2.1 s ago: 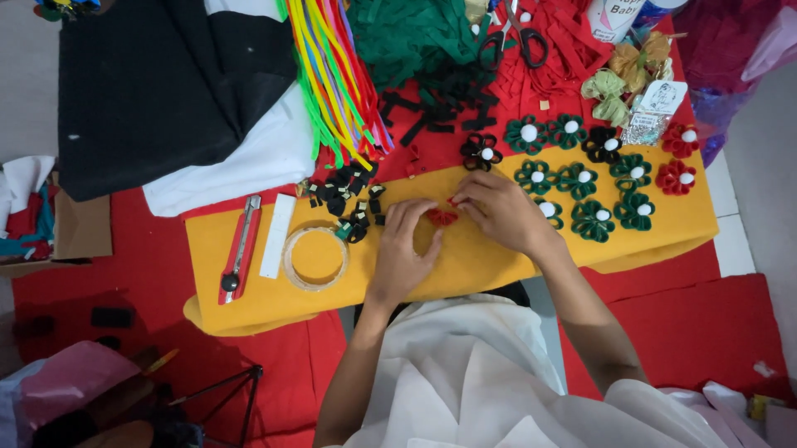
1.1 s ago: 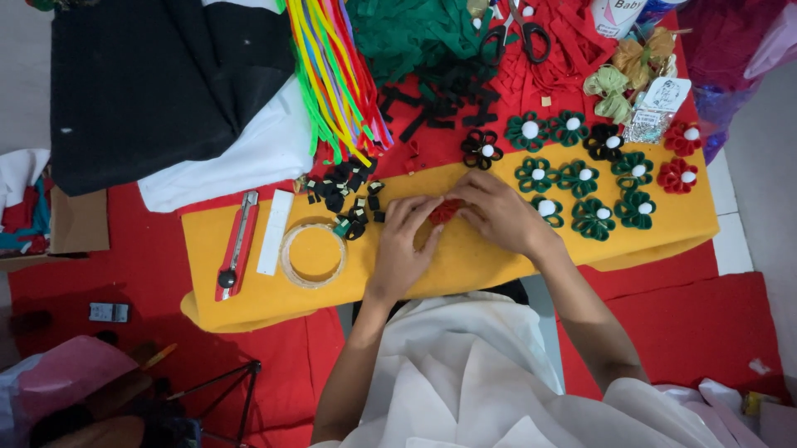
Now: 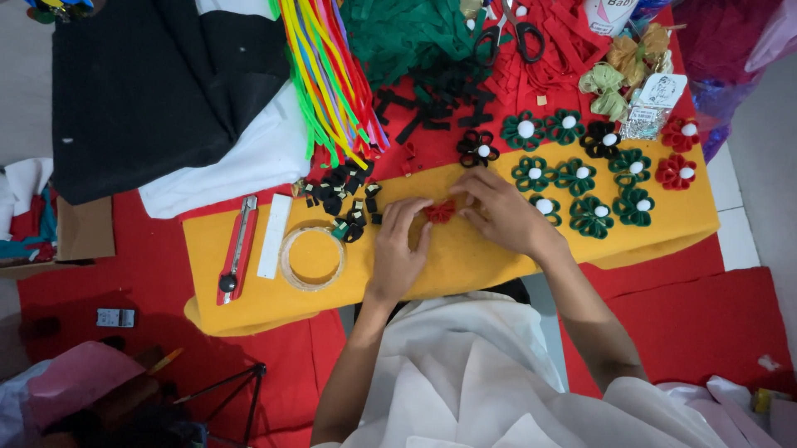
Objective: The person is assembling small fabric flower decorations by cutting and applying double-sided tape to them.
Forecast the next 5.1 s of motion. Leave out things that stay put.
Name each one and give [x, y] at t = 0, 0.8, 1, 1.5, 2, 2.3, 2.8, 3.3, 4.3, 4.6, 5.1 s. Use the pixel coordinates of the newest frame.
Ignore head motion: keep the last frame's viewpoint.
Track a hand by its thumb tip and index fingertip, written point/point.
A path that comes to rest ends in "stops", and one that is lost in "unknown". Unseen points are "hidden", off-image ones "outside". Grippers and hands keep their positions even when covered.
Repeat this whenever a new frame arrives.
small red fabric petal loop: [408, 151] [408, 151] [408, 151] [408, 151] [408, 151] [413, 155] [419, 161] [429, 161] [434, 192] [432, 199] hidden
left hand: [427, 220]/[433, 201] [428, 221]/[436, 202] [428, 221]/[436, 202] [427, 221]/[436, 203] [412, 228]/[424, 212] [412, 227]/[423, 211] [414, 225]/[422, 208] [412, 225]/[422, 207] [430, 225]/[420, 202] [436, 226]/[416, 198] [439, 232]/[413, 182]
right hand: [464, 210]/[454, 194] [466, 213]/[466, 209] [459, 213]/[460, 210] [459, 221]/[459, 217] [440, 153]/[419, 149] [421, 157]/[416, 148] [433, 158]/[437, 154] [442, 176]/[439, 159] [436, 187]/[433, 182] [435, 193]/[431, 194] [431, 187]/[423, 186]

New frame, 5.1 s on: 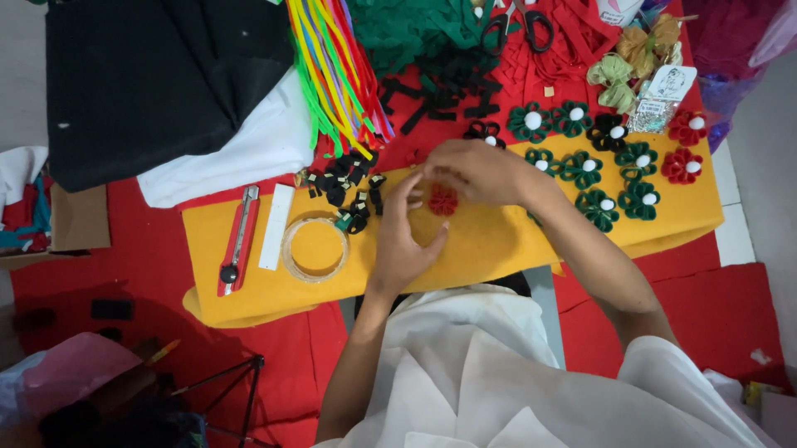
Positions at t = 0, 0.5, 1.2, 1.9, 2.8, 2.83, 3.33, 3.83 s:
right hand: [436, 179]/[428, 177] [461, 191]/[457, 189] [462, 190]/[461, 186] [456, 189]/[460, 188] [470, 210]/[469, 189] [468, 210]/[467, 188] [459, 210]/[461, 189] [458, 209]/[459, 188]

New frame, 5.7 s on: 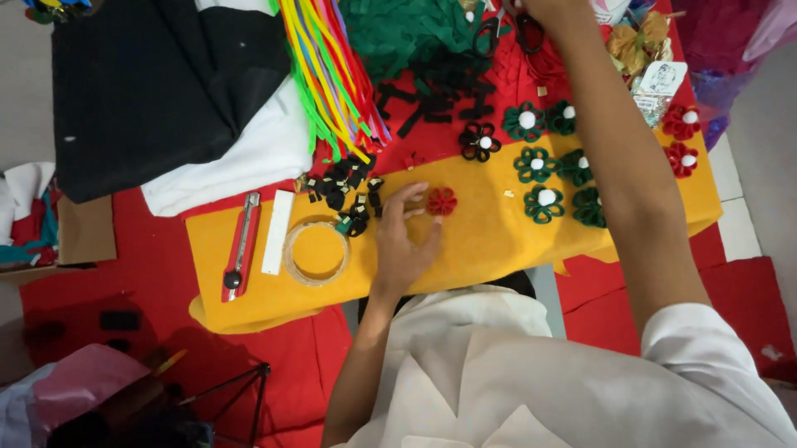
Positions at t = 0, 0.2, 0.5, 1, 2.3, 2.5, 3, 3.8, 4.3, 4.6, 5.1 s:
small white pom-pom: hidden hidden [478, 173] [448, 204] [441, 207] stops
left hand: [438, 218]/[420, 183] [446, 225]/[424, 181] [446, 224]/[421, 183] [449, 223]/[421, 183] [441, 223]/[421, 184] [443, 224]/[421, 186] [391, 227]/[395, 222] [382, 222]/[376, 216] [434, 226]/[419, 174] [436, 221]/[419, 170] [436, 224]/[412, 170]

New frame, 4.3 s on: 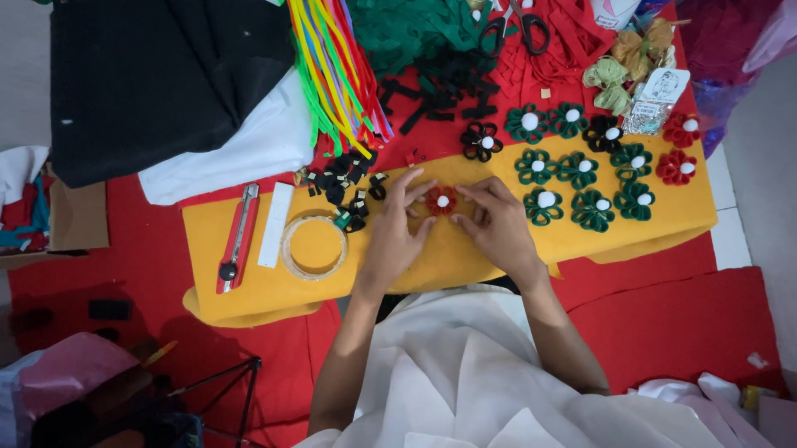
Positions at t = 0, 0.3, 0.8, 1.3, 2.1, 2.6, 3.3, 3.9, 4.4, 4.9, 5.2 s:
left hand: [436, 221]/[423, 168] [438, 217]/[423, 164] [437, 219]/[416, 163] [447, 203]/[408, 162] [449, 216]/[417, 169] [448, 219]/[416, 171] [448, 230]/[416, 178] [423, 235]/[421, 211] [408, 231]/[409, 228] [385, 239]/[394, 267] [386, 233]/[389, 265]
right hand: [455, 216]/[455, 187] [454, 213]/[455, 188] [454, 214]/[455, 191] [458, 214]/[457, 185] [447, 196]/[444, 183] [446, 208]/[444, 193] [460, 194]/[460, 180] [474, 224]/[449, 193] [460, 269]/[451, 254] [395, 347]/[395, 347] [400, 331]/[397, 327]

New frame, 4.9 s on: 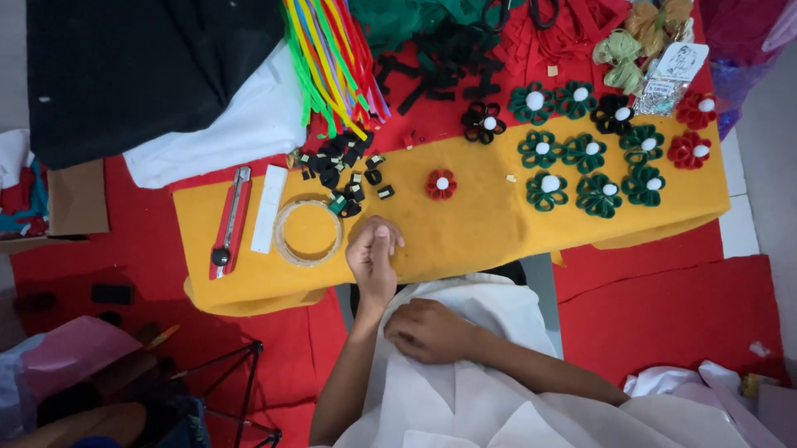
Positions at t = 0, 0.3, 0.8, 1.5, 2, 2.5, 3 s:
red fabric flower: [441, 184] [441, 184] [441, 184] [444, 186] [463, 180] [497, 165] [503, 161]
small white pom-pom: [442, 183] [442, 183] [442, 183] [445, 186] [464, 181] [498, 165] [505, 160]
left hand: [380, 227]/[390, 255] [381, 221]/[385, 253] [424, 214]/[423, 165] [432, 202]/[440, 169] [452, 198]/[460, 165] [482, 181]/[493, 150] [487, 174]/[496, 142]
right hand: [392, 336]/[392, 337] [398, 319]/[395, 315] [461, 212]/[465, 170] [450, 205]/[454, 173] [468, 199]/[474, 169] [505, 185]/[515, 160] [505, 179]/[520, 145]

